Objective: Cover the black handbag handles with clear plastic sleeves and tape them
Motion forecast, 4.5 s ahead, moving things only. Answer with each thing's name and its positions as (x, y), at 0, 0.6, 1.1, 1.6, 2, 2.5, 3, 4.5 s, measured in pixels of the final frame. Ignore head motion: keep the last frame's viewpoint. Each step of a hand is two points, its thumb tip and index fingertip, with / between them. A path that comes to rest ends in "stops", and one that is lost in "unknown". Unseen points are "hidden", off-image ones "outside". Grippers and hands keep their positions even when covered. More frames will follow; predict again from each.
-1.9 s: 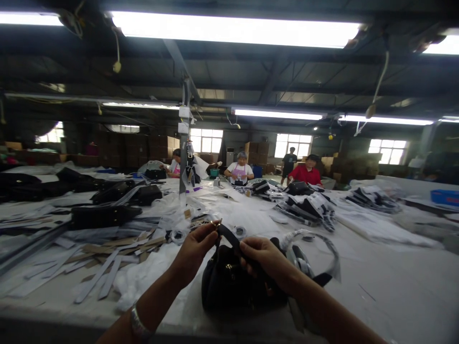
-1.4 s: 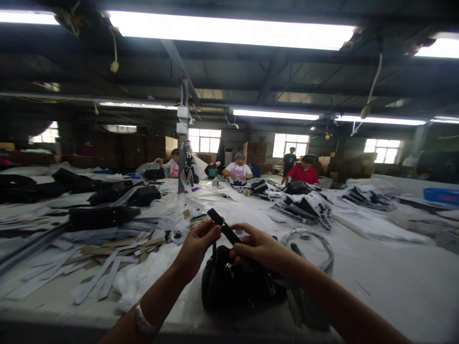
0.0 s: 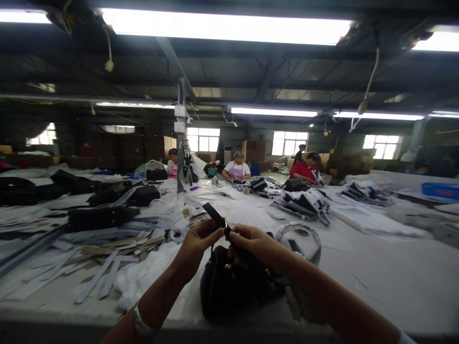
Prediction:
black handbag with buckled strap: (239, 284) (239, 279) (244, 275) (242, 276) (239, 280) (236, 281) (233, 285) (244, 282)
left hand: (223, 230)/(224, 220) (206, 221)/(205, 213) (205, 220)/(209, 214) (212, 223)/(211, 212) (195, 222)/(194, 212) (219, 227)/(217, 232) (228, 228)/(227, 217) (241, 231)/(238, 225)
right hand: (230, 234)/(229, 242) (250, 255)/(245, 253) (226, 223)/(231, 239) (218, 214)/(222, 227) (239, 226)/(238, 231) (195, 232)/(195, 217) (246, 175)/(245, 178) (254, 222)/(247, 223)

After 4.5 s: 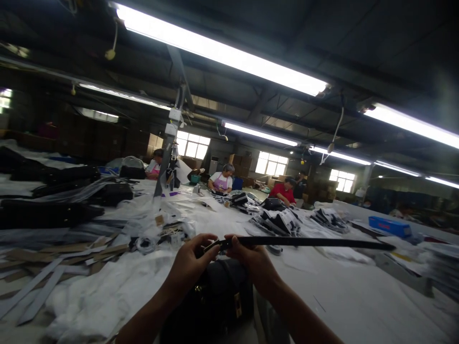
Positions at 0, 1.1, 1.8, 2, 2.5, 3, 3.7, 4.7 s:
black handbag with buckled strap: (215, 301) (219, 296) (218, 297) (218, 300) (208, 303) (209, 306) (202, 301) (208, 295)
left hand: (220, 245)/(217, 239) (217, 252)/(210, 252) (216, 252)/(209, 254) (216, 252)/(209, 254) (215, 255)/(209, 255) (216, 250)/(213, 246) (214, 252)/(219, 244) (208, 250)/(211, 247)
right hand: (234, 237)/(227, 237) (237, 234)/(218, 244) (224, 257)/(218, 246) (229, 247)/(219, 245) (228, 242)/(218, 245) (220, 239)/(213, 236) (209, 201)/(202, 198) (238, 214)/(231, 210)

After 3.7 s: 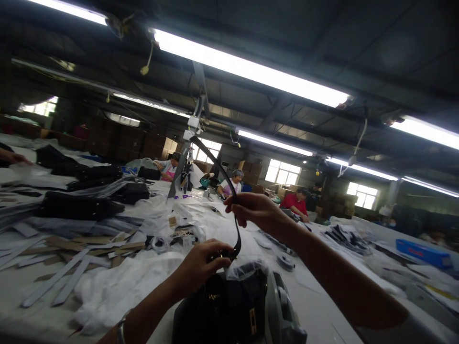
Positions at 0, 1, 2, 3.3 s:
black handbag with buckled strap: (224, 308) (227, 303) (226, 280) (248, 270)
left hand: (232, 260)/(237, 252) (226, 257)/(228, 254) (226, 263)/(233, 262) (237, 255)/(236, 250)
right hand: (234, 208)/(226, 205) (257, 223)/(250, 219) (231, 253)/(230, 251) (251, 235)/(257, 249)

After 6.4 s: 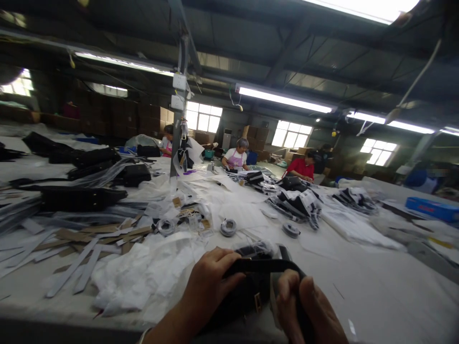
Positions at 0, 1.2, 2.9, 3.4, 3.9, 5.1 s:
black handbag with buckled strap: (242, 294) (218, 292) (211, 299) (217, 298) (220, 293) (249, 300)
left hand: (239, 275)/(242, 260) (213, 285)/(213, 271) unknown
right hand: (303, 272)/(278, 300) (237, 265)/(238, 264) (231, 259)/(234, 254) (220, 250)/(215, 248) (240, 242)/(243, 225) (265, 244)/(251, 248)

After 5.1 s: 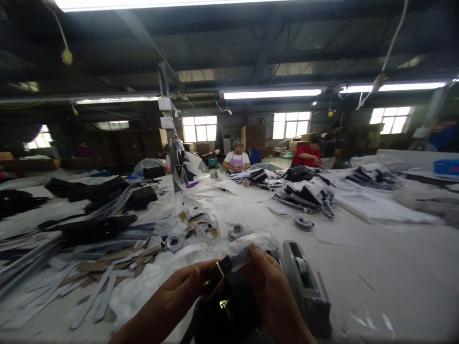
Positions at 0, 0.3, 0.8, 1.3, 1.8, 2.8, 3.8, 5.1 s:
black handbag with buckled strap: (231, 308) (224, 309) (229, 309) (213, 320) (215, 321) (222, 315) outside (248, 326)
left hand: (205, 271)/(223, 265) (216, 274)/(225, 277) (212, 280)/(216, 268) (219, 287)/(214, 269) (220, 284)/(218, 279) (219, 278)/(220, 256) (236, 266)/(239, 263) (213, 271)/(219, 261)
right hand: (251, 246)/(240, 253) (250, 249)/(239, 250) (244, 255)/(231, 262) (224, 273)/(223, 300) (238, 265)/(234, 286) (216, 295)/(216, 274) (223, 285)/(208, 285) (199, 308)/(196, 293)

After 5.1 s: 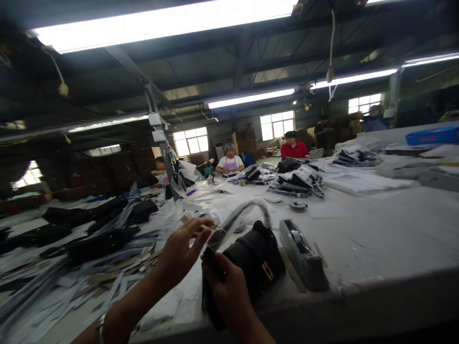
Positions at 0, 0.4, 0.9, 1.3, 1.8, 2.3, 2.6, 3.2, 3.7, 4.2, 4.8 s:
black handbag with buckled strap: (245, 268) (246, 266) (241, 277) (242, 280) (246, 285) (246, 282) (247, 284) (240, 289) (238, 280) (237, 281) (243, 282)
left hand: (212, 232)/(217, 228) (226, 241)/(233, 246) (214, 260)/(221, 256) (212, 258)/(220, 249) (227, 277)/(225, 264) (230, 287)/(232, 283) (233, 284)/(233, 282) (231, 290)/(231, 283) (230, 281)/(233, 277) (231, 285)/(230, 282) (236, 286)/(234, 284)
right hand: (205, 268)/(201, 258) (222, 254)/(228, 239) (236, 288)/(231, 268) (246, 272)/(241, 272) (243, 284)/(239, 272) (240, 279)/(237, 274) (240, 283)/(237, 276) (239, 286)/(237, 278) (239, 283)/(237, 273) (239, 286)/(240, 278) (242, 288)/(242, 286)

